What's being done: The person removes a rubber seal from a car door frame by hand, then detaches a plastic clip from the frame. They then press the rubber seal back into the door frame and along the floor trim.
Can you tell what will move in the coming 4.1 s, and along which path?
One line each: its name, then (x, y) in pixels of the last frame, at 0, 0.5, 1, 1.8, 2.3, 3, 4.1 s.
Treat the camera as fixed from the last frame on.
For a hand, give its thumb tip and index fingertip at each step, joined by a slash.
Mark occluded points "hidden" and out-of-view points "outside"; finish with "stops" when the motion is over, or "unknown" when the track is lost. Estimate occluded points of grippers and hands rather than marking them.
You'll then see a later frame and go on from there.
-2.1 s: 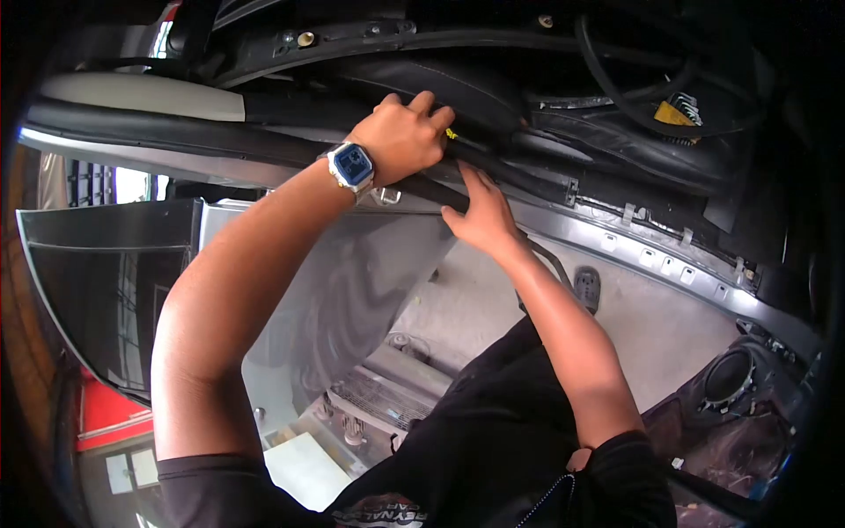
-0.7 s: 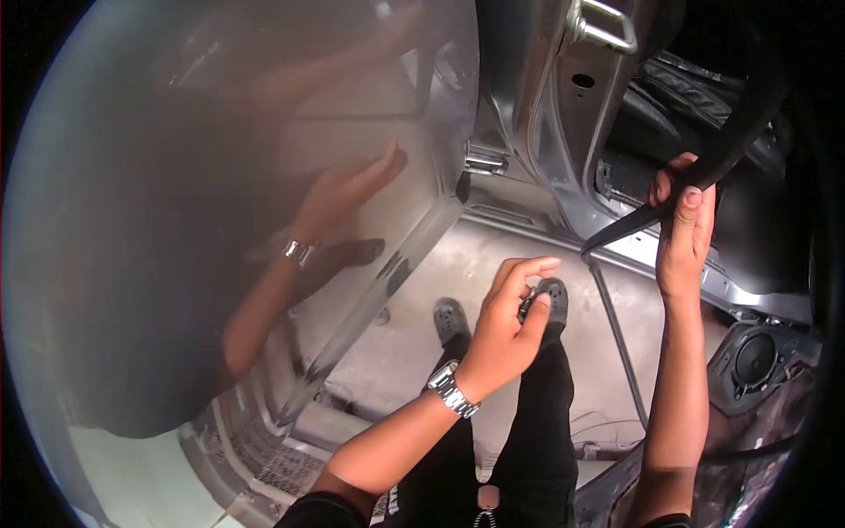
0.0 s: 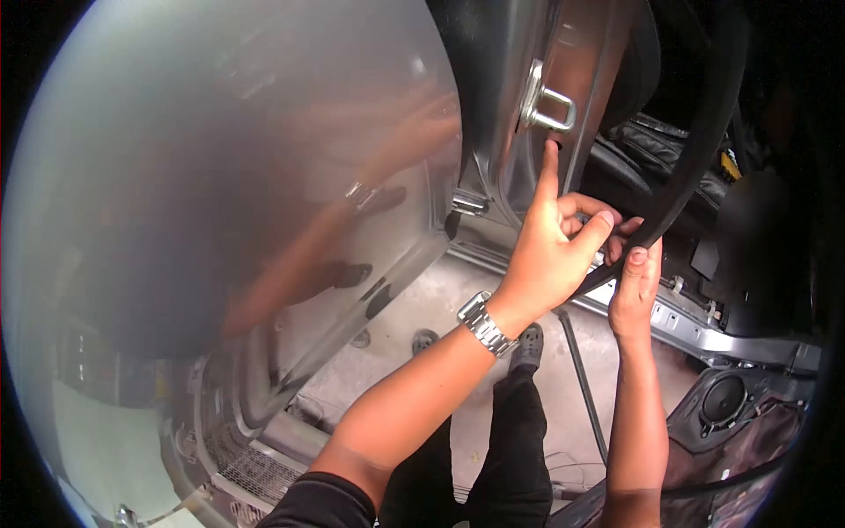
black rubber door seal: (650, 231) (663, 215) (636, 173) (618, 130) stops
small black plastic clip: (578, 224) (609, 228) (590, 224) hidden hidden hidden hidden
left hand: (604, 217)/(544, 148) (605, 182)/(542, 150) (584, 181)/(543, 150) (596, 219)/(562, 190) (631, 193)/(646, 157) (631, 121)/(620, 121) (625, 26)/(613, 31)
right hand: (640, 248)/(623, 226) (666, 238)/(612, 217) (622, 194)/(596, 161) (585, 185)/(591, 149) (578, 187)/(584, 158) (577, 200)/(580, 159) (590, 119)/(585, 78)

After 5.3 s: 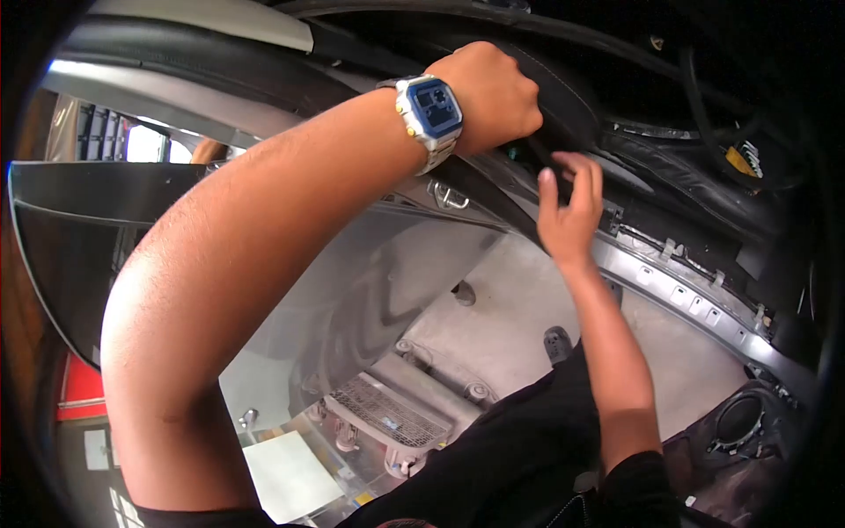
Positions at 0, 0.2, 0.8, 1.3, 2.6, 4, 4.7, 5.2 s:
left hand: (488, 114)/(485, 115) (490, 114)/(486, 116) (486, 131)/(487, 130) (492, 131)/(495, 126) (509, 128)/(513, 127) (487, 200)/(487, 190) (504, 206)/(504, 194) (503, 213)/(505, 198)
right hand: (538, 170)/(552, 148) (514, 189)/(520, 154) (506, 195)/(506, 160) (526, 202)/(520, 158) (522, 210)/(525, 161) (525, 192)/(528, 179) (527, 201)/(527, 167) (526, 195)/(530, 172)

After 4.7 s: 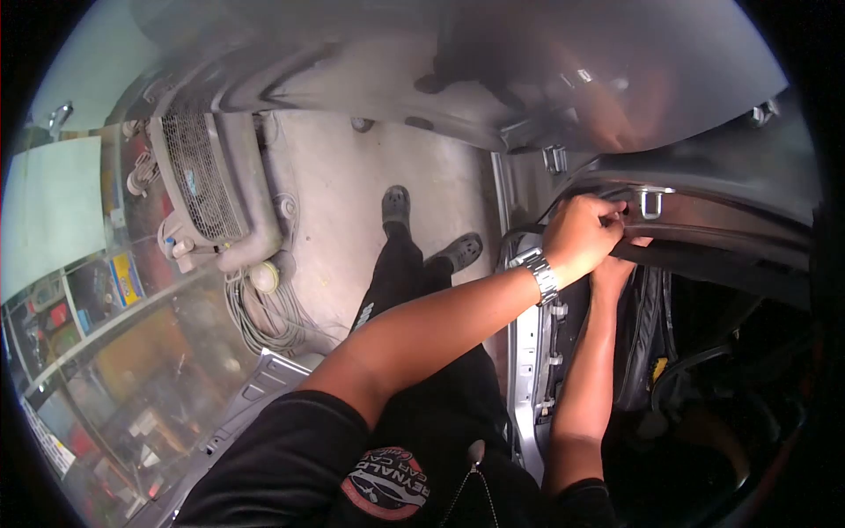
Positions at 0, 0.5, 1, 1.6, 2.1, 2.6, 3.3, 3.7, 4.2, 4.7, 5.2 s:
small black plastic clip: (610, 218) (613, 203) (614, 205) (600, 208) (601, 208) (603, 202) (603, 214) (603, 214) (602, 214) (593, 210) hidden
left hand: (618, 223)/(618, 207) (615, 227)/(622, 218) (613, 227)/(618, 214) (617, 220)/(608, 198) (593, 232)/(600, 199) (621, 203)/(619, 202) (622, 214)/(609, 207) (625, 208)/(616, 212) (621, 206)/(619, 215) (616, 212)/(606, 210) unknown
right hand: (603, 218)/(632, 208) (610, 217)/(628, 211) (611, 215)/(631, 208) (611, 210)/(632, 206) (618, 215)/(636, 206) (614, 206)/(630, 202) (616, 217)/(637, 204) (627, 224)/(627, 207) (614, 220)/(614, 203) (620, 214)/(622, 204) (612, 213)/(628, 207)

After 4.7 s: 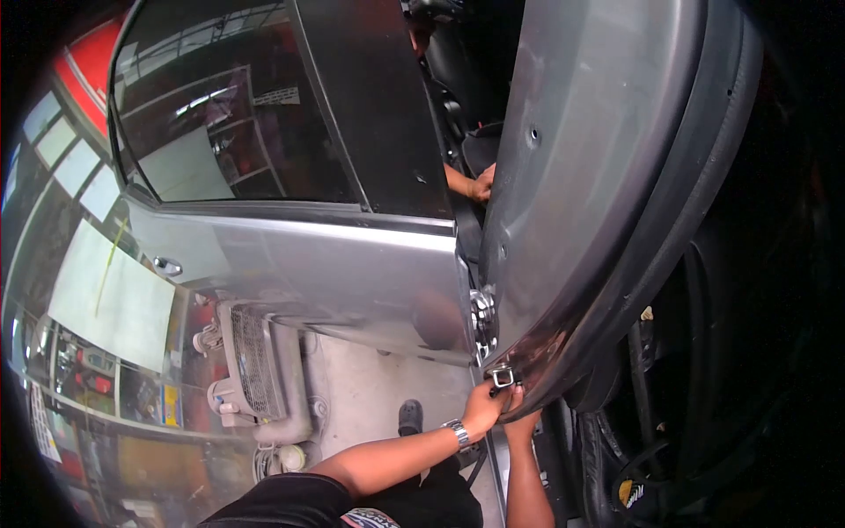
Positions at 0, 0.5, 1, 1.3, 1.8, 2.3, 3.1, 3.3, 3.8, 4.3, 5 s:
small black plastic clip: (496, 391) (462, 368) (483, 86) (461, 133) (446, 400) (467, 398) (500, 389) stops
left hand: (512, 387)/(510, 388) (477, 389)/(480, 338) (483, 131)/(489, 47) (445, 171)/(451, 77) (439, 408)/(444, 379) (464, 404)/(462, 385) (495, 396)/(498, 386) (495, 390)/(502, 383) (491, 389)/(503, 387) (500, 402)/(500, 383) (501, 401)/(499, 382)
right hand: (520, 388)/(526, 380) (511, 389)/(534, 381) (516, 390)/(535, 379) (515, 389)/(533, 380) (519, 389)/(527, 384) (516, 390)/(531, 382) (514, 386)/(539, 375) (512, 388)/(539, 376) stops

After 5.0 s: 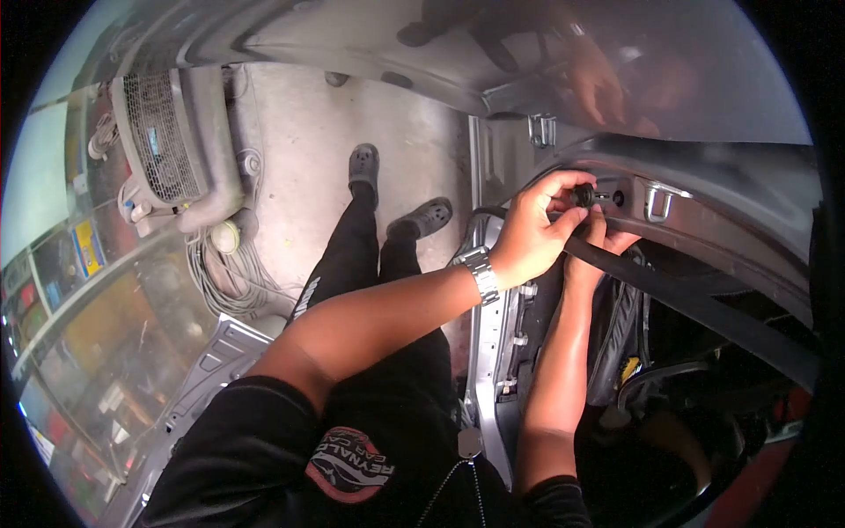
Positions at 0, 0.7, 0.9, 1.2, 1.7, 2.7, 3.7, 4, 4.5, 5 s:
small black plastic clip: (586, 195) (592, 193) (586, 193) (587, 196) (583, 204) (595, 197) (599, 201) (603, 201) stops
left hand: (582, 216)/(591, 182) (592, 204)/(591, 184) (587, 196)/(590, 185) (583, 203)/(586, 186) (590, 218)/(596, 184) (593, 216)/(599, 185) (599, 224)/(605, 190) (604, 221)/(609, 188) (610, 217)/(616, 187) (613, 212)/(606, 189)

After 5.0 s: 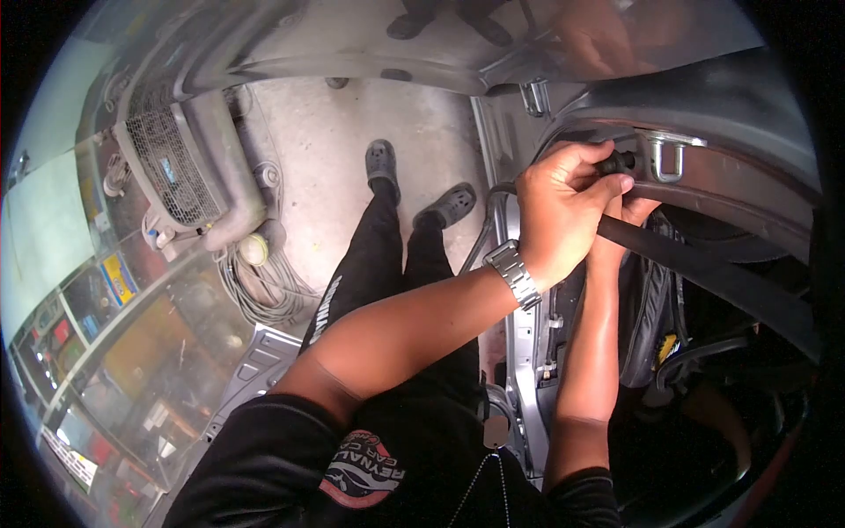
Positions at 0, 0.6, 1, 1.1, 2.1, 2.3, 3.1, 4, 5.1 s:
left hand: (623, 177)/(612, 151) (618, 178)/(608, 147) (616, 178)/(616, 147) (616, 178)/(617, 148) (623, 179)/(622, 149) (623, 180)/(622, 150) (627, 182)/(623, 149) (605, 172)/(612, 140) (619, 178)/(614, 148)
right hand: (612, 168)/(646, 160) (609, 172)/(647, 158) (603, 180)/(637, 155) (602, 183)/(633, 157) (604, 202)/(625, 164) (608, 208)/(629, 167) (659, 258)/(660, 225) (698, 189)/(660, 143) (661, 194)/(714, 185)

